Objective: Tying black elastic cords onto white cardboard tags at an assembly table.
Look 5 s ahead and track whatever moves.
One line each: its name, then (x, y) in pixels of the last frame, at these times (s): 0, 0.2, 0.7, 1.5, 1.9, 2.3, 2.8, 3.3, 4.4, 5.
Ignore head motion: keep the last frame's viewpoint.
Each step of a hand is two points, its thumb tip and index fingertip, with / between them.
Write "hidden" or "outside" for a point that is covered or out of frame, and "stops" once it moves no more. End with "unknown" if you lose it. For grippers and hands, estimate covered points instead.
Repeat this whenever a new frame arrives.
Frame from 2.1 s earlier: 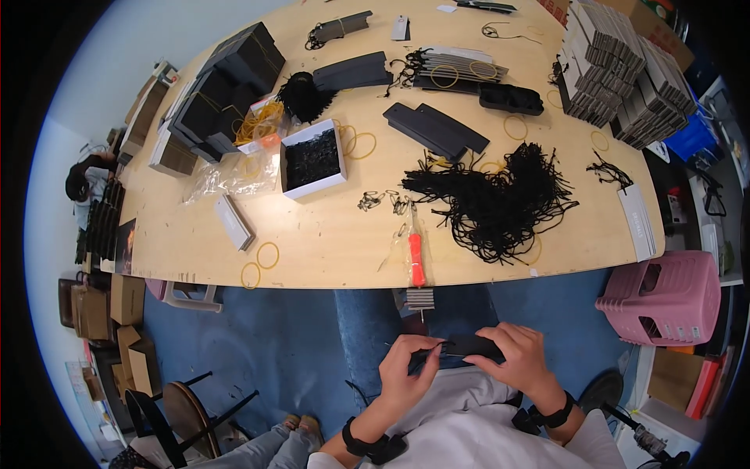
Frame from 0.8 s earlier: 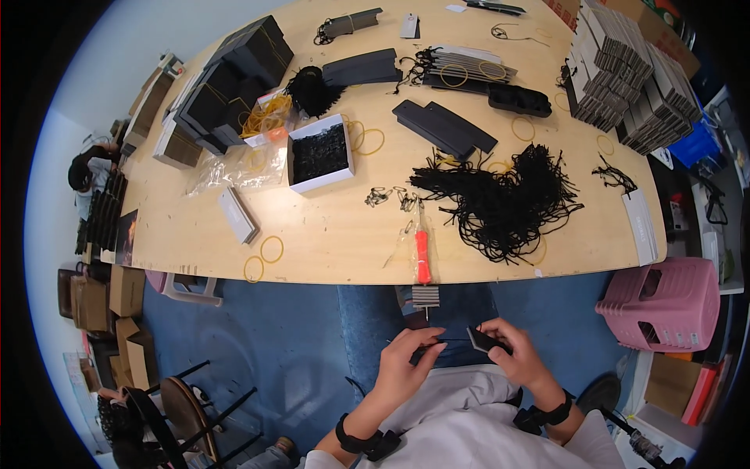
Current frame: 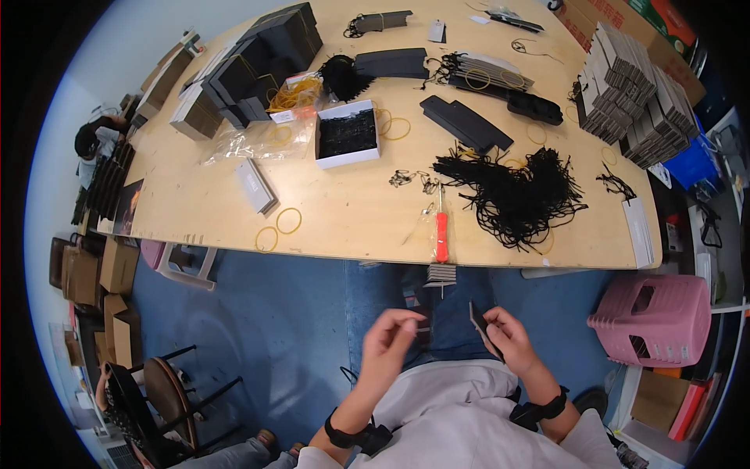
white cardboard tag: (475, 318) (462, 354) (470, 326) (480, 279) (494, 286) (493, 279) (490, 276) (480, 308) (502, 307) (470, 325)
black cardboard tag: (484, 329) (461, 335) (479, 305) (482, 277) (497, 286) (496, 279) (495, 275) (485, 307) (511, 265) (458, 314)
black elastic cord: (418, 324) (418, 322) (418, 318) (417, 313) (415, 320) (393, 318) (391, 320) hidden (411, 296) (409, 314)
white cardboard tag: (441, 284) (441, 284) (440, 290) (438, 316) (436, 323) (417, 329) (418, 328) (448, 340) (443, 290) (443, 281)
black cardboard tag: hidden hidden hidden (445, 276) (457, 285) (457, 289) (454, 289) (443, 278) hidden hidden
left hand: (412, 325)/(414, 317) (451, 343)/(450, 326) (439, 292)/(426, 284) (432, 309)/(426, 306) (430, 316)/(424, 315) (413, 313)/(411, 309) (411, 313)/(409, 312) (434, 320)/(436, 316) (434, 287)/(430, 285) (462, 326)/(453, 308)
right hand: (484, 327)/(481, 325) (462, 343)/(467, 330) (462, 304)/(473, 287) (455, 281)/(464, 273) (467, 281)/(474, 278) (467, 280)/(470, 276) (465, 280)/(467, 274) (457, 323)/(457, 313) (527, 284)/(489, 296) (458, 322)/(454, 301)

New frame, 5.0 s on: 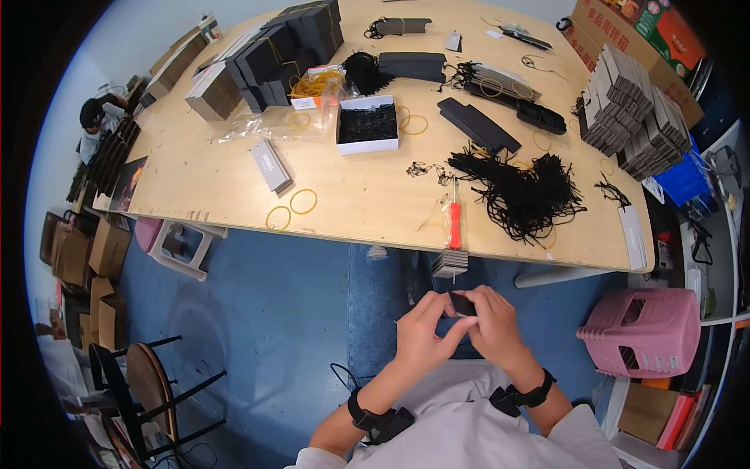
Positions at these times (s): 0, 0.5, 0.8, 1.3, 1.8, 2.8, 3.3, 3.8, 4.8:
white cardboard tag: (475, 315) (449, 329) (421, 319) (423, 324) (430, 322) (453, 303) (451, 273) stops
black cardboard tag: (463, 305) (455, 308) (481, 291) (476, 312) (454, 292) (452, 285) hidden hidden hidden
black elastic cord: (415, 304) (412, 319) (390, 313) (390, 313) (399, 312) (409, 310) (415, 308) (462, 302) (485, 281)
left hand: (467, 316)/(459, 298) (438, 310)/(435, 312) (416, 305)/(410, 305) (416, 304)/(412, 307) (423, 306)/(419, 300) (442, 291)/(436, 284) (390, 288)/(416, 293) (434, 317)/(445, 307) (435, 283)/(437, 273)
right hand: (462, 314)/(460, 292) (454, 321)/(460, 309) (484, 292)/(484, 297) (481, 305)/(453, 309) (452, 296)/(454, 297) (462, 293)/(467, 288) (459, 296)/(470, 288) (487, 296)/(492, 296) (519, 289)/(525, 288)

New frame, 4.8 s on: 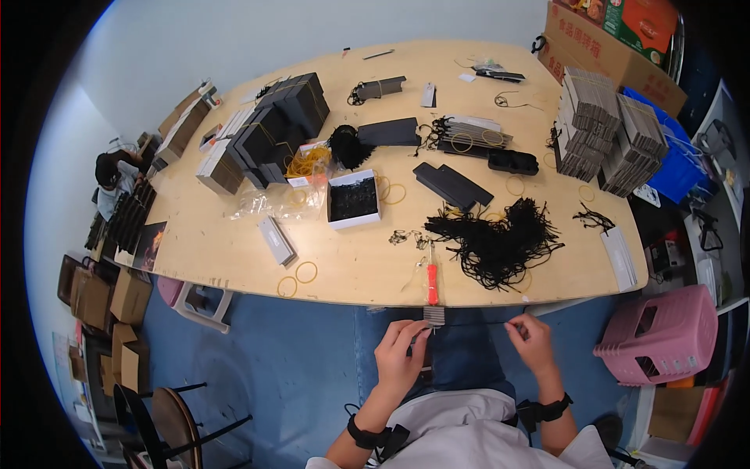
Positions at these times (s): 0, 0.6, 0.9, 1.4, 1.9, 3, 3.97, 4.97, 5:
white cardboard tag: (435, 324) (439, 330) (439, 335) (442, 350) hidden (460, 365) (480, 373) (491, 360) (492, 360)
black elastic cord: (471, 325) (469, 337) (468, 336) (466, 342) (451, 353) (438, 344) (454, 361) (443, 342) (443, 342)
left hand: (423, 332)/(423, 324) (419, 327)/(421, 320) (427, 329)/(420, 326) (431, 340)/(429, 334) (421, 340)/(423, 341) (422, 321)/(420, 313) (442, 356)/(450, 344) (400, 321)/(401, 321) (400, 321)/(402, 321)
right hand: (508, 327)/(514, 325) (490, 336)/(493, 336) (489, 333)/(489, 334) (487, 335)/(487, 336) (476, 345)/(476, 342) (463, 378)/(458, 378) (487, 373)/(479, 370) (502, 365)/(495, 366) (504, 365)/(496, 365)

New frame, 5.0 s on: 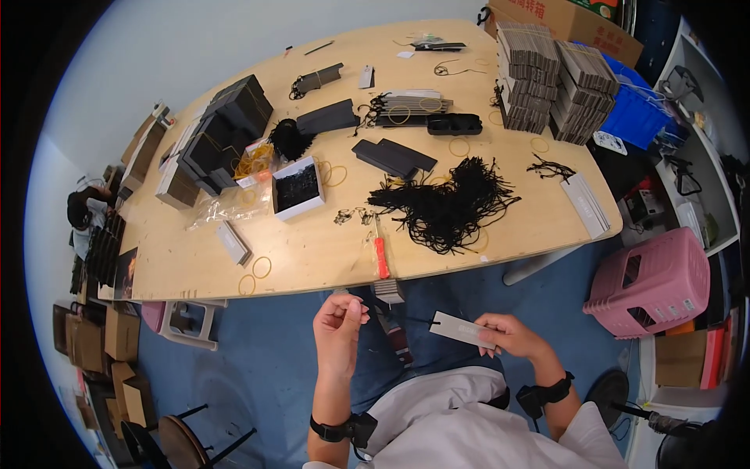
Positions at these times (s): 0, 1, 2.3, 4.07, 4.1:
white cardboard tag: (462, 329) (535, 237) (583, 201) stops
black elastic cord: (398, 315) (493, 213) (548, 170) stops
black elastic cord: hidden hidden (473, 234) (447, 225) (444, 226)
left hand: (356, 301)/(358, 301) (356, 278)/(358, 244) (348, 284)/(349, 277) (339, 223)/(333, 223) (339, 224)/(333, 223)
right hand: (478, 333)/(471, 335) (553, 260)/(551, 252) (488, 233)/(494, 232) (455, 218)/(449, 215) (450, 221)/(443, 217)

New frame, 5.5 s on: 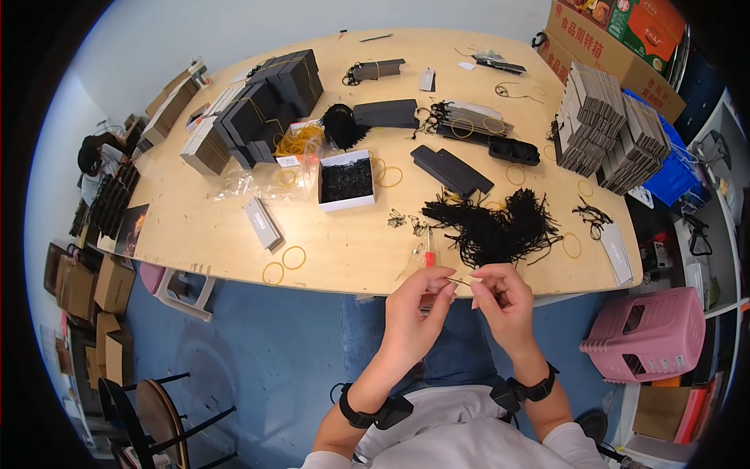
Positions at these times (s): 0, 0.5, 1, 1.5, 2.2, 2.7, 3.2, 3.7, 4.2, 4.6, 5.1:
black elastic cord: (462, 281) (463, 281) (480, 291) (462, 324) (470, 378) (470, 343) (473, 357) (472, 378) (472, 370) (459, 340) (453, 335)
left hand: (449, 288)/(449, 273) (424, 277)/(428, 271) (426, 298)/(432, 293) (458, 327)/(462, 325) (464, 383)/(471, 382) (453, 347)/(460, 349) (466, 360)/(471, 361) (460, 378)/(473, 379) (460, 368)/(469, 367) (445, 341)/(450, 338) (447, 341)/(451, 317)
right hand: (473, 286)/(476, 274) (494, 294)/(495, 280) (523, 282)/(518, 274) (468, 329)/(469, 330) (477, 362)/(473, 357) (485, 352)/(485, 348) (474, 349)/(475, 350) (471, 368)/(473, 364) (466, 358)/(467, 356) (466, 339)/(471, 333) (464, 331)/(466, 328)

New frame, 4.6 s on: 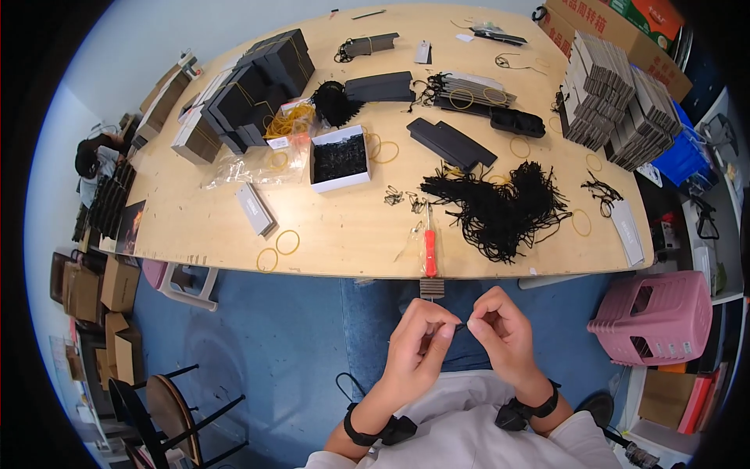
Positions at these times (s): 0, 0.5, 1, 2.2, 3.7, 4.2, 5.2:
black elastic cord: (462, 326) (456, 320) (456, 316) (453, 339) stops
left hand: (448, 327)/(453, 324) (449, 327)/(453, 301) (439, 319)/(443, 322) (445, 340)/(449, 338) (450, 348)/(452, 345) (445, 349)/(447, 345) (444, 346)/(446, 342)
right hand: (469, 324)/(475, 319) (468, 316)/(470, 312) (468, 310)/(472, 307) (463, 328)/(460, 327) (466, 330)/(469, 327) (468, 330)/(466, 327) (459, 340)/(461, 332)

